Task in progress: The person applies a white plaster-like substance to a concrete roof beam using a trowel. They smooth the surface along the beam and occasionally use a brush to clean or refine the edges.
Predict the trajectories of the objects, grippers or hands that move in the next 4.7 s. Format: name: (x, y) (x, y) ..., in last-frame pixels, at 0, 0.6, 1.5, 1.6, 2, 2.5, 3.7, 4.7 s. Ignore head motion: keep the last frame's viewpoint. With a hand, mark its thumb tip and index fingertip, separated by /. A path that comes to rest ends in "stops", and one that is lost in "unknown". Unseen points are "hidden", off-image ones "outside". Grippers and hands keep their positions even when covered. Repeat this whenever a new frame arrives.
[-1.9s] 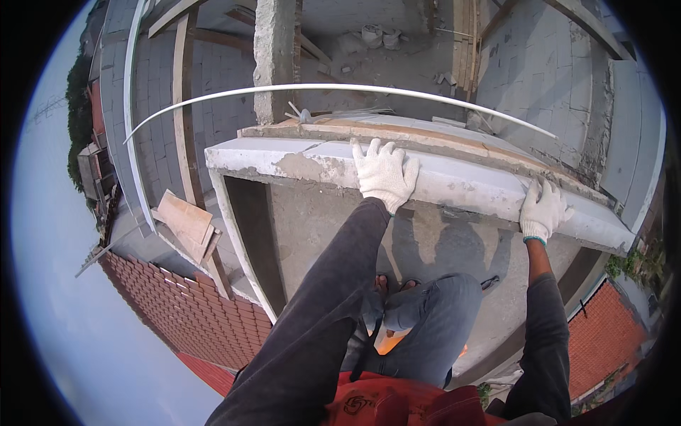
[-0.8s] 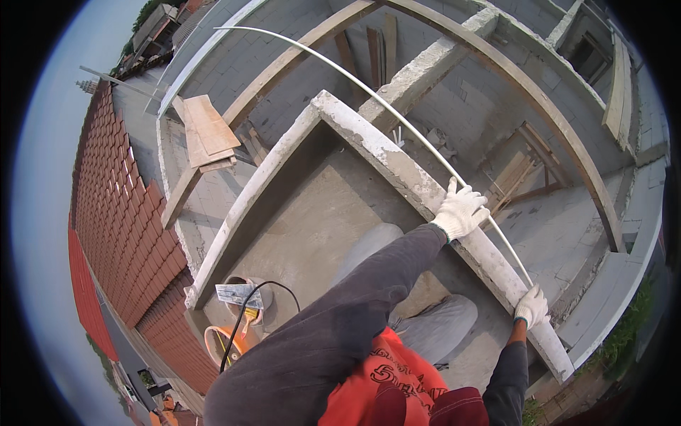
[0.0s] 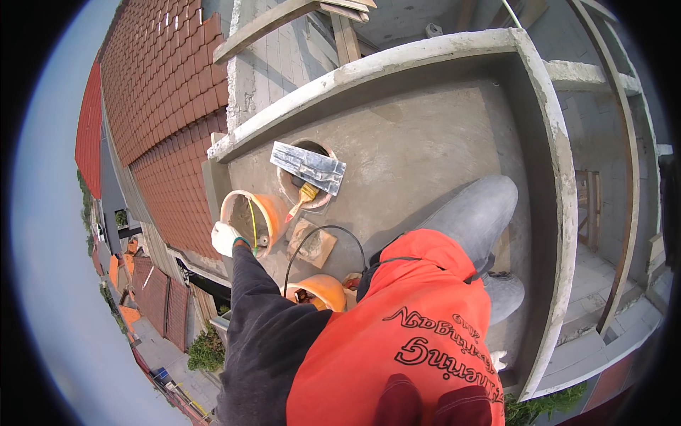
pointed steel trowel with wooden handle: hidden hidden (256, 248) (253, 249) (235, 236) (287, 246) (568, 231) (556, 198)
left hand: (217, 223)/(220, 225) (249, 258)/(265, 258) (248, 244)/(255, 244) (237, 248)/(245, 249) (232, 249)/(238, 252) (293, 236)/(293, 240) (533, 288)/(528, 286) (456, 176)/(448, 162)
right hand: (510, 348)/(511, 360) (536, 306)/(538, 318) (528, 307)/(528, 316) (528, 306)/(528, 314) (518, 303)/(515, 309) (508, 306)/(501, 308) (549, 255)/(544, 240) (544, 216)/(537, 222)

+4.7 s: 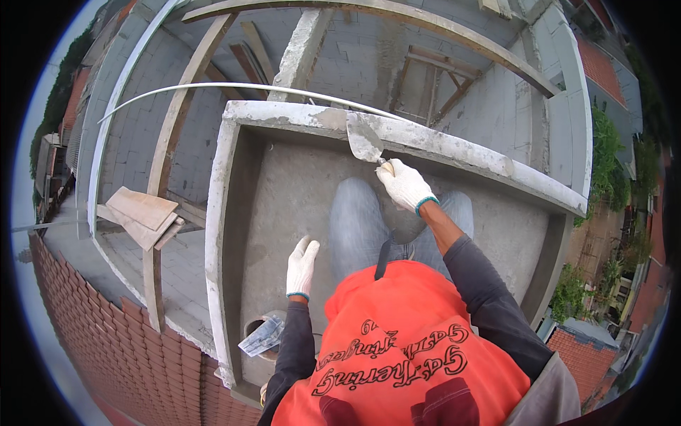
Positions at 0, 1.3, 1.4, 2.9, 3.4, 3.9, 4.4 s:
pointed steel trowel with wooden handle: (370, 147) (415, 153) (447, 141) (478, 166) (512, 160) (568, 237) (567, 207)
left hand: (314, 243)/(307, 237) (311, 233)/(306, 230) (314, 230)/(308, 228) (330, 209)/(317, 203) (342, 198)/(330, 187) (363, 199)/(351, 187) (363, 194)/(350, 184)
right hand: (380, 170)/(389, 173) (424, 177)/(431, 183) (450, 163)/(452, 174) (491, 190)/(492, 195) (518, 183)/(515, 191) (559, 241)/(554, 244) (566, 215)/(561, 218)

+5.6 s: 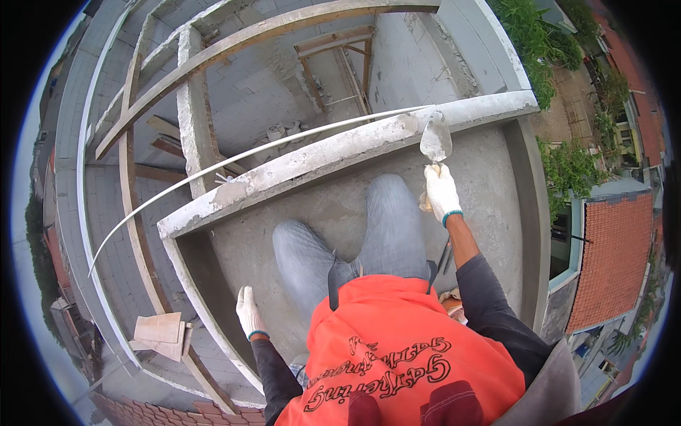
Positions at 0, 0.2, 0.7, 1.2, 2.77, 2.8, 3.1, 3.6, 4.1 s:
pointed steel trowel with wooden handle: (436, 147) (338, 157) (380, 166) (246, 228) (256, 180) (259, 176) (278, 176) (243, 190) (180, 255)
left hand: (248, 289)/(244, 287) (269, 274)/(264, 271) (267, 293)/(265, 291) (274, 303)/(272, 300) (268, 279)/(296, 302) (268, 279)/(296, 304) (273, 273)/(293, 308) (269, 272)/(296, 300) (273, 270)/(295, 307)
right hand: (427, 167)/(428, 170) (333, 185)/(342, 179) (371, 189)/(376, 183) (263, 242)/(271, 232) (262, 191)/(271, 190) (266, 183)/(275, 183) (286, 183)/(293, 183) (256, 203)/(264, 198) (192, 259)/(199, 247)

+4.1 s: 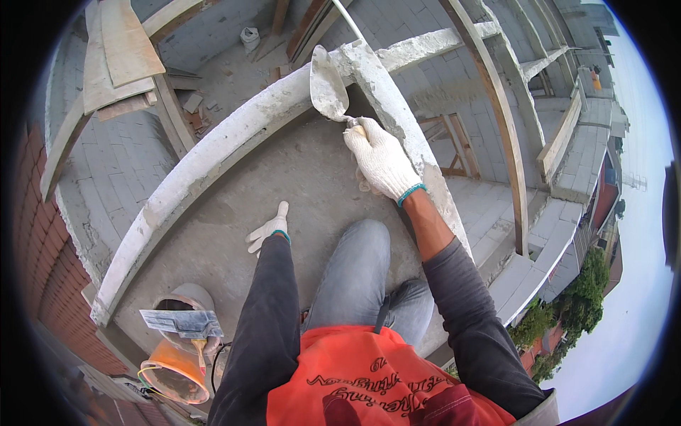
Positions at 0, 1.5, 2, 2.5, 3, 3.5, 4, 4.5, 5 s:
pointed steel trowel with wooden handle: (333, 98) (346, 111) (396, 113) (349, 125) (377, 134) (395, 152) (366, 149) (429, 180) (329, 93)
right hand: (348, 136)/(354, 136) (371, 150)/(381, 134) (406, 144)/(417, 140) (383, 168)/(394, 155) (394, 170)/(406, 165) (408, 193)/(421, 192) (381, 199)/(397, 196) (426, 215)/(436, 219) (350, 135)/(367, 137)

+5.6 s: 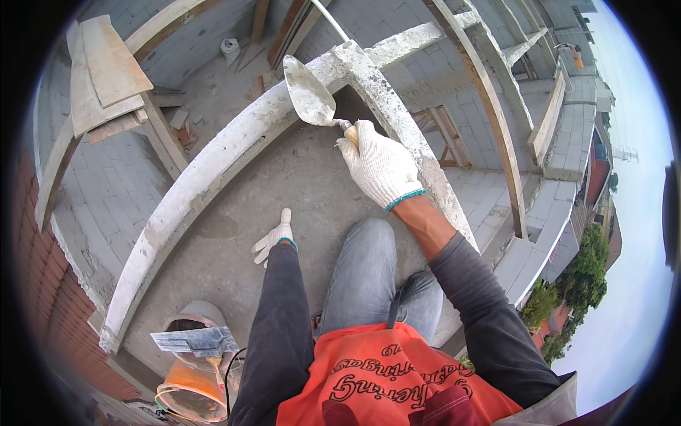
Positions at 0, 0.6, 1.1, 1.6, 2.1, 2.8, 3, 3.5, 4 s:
pointed steel trowel with wooden handle: (317, 103) (337, 112) (374, 122) (360, 122) (338, 120) (389, 137) (354, 144) (398, 163) (370, 168)
right hand: (348, 142)/(366, 140) (361, 159)/(380, 156) (382, 162)/(397, 166) (373, 168)/(390, 171) (353, 161)/(372, 163) (395, 175)/(407, 182) (371, 191)/(389, 190) (401, 200)/(413, 204) (395, 215)/(410, 214)

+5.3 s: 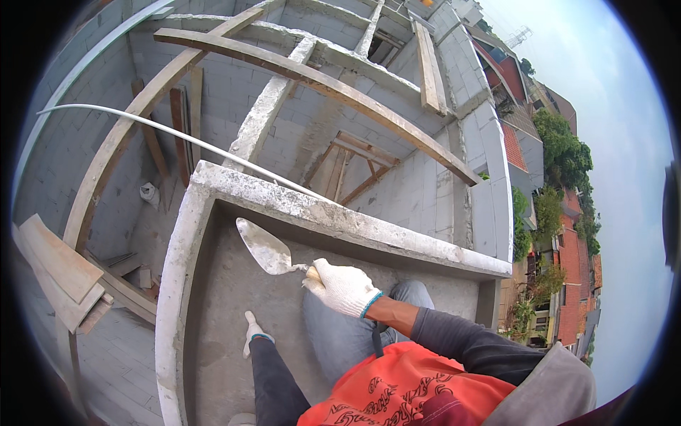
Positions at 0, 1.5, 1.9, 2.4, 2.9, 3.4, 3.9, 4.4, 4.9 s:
pointed steel trowel with wooden handle: (276, 256) (336, 237) (351, 242) (357, 247) (337, 239) (349, 250) (384, 249) (350, 264) (389, 247)
left hand: (242, 314)/(247, 355) (236, 317)/(256, 345) (233, 315)/(253, 353) (243, 317)/(252, 351) (241, 319)/(251, 356) (247, 312)/(263, 342) (231, 333)/(234, 347) (280, 324)/(253, 328) unknown
right hand: (312, 278)/(325, 270) (355, 263)/(367, 262) (369, 273)/(379, 267) (377, 274)/(387, 273) (357, 272)/(368, 271) (372, 277)/(383, 277) (398, 274)/(405, 276) (373, 288)/(381, 285) (401, 271)/(407, 273)

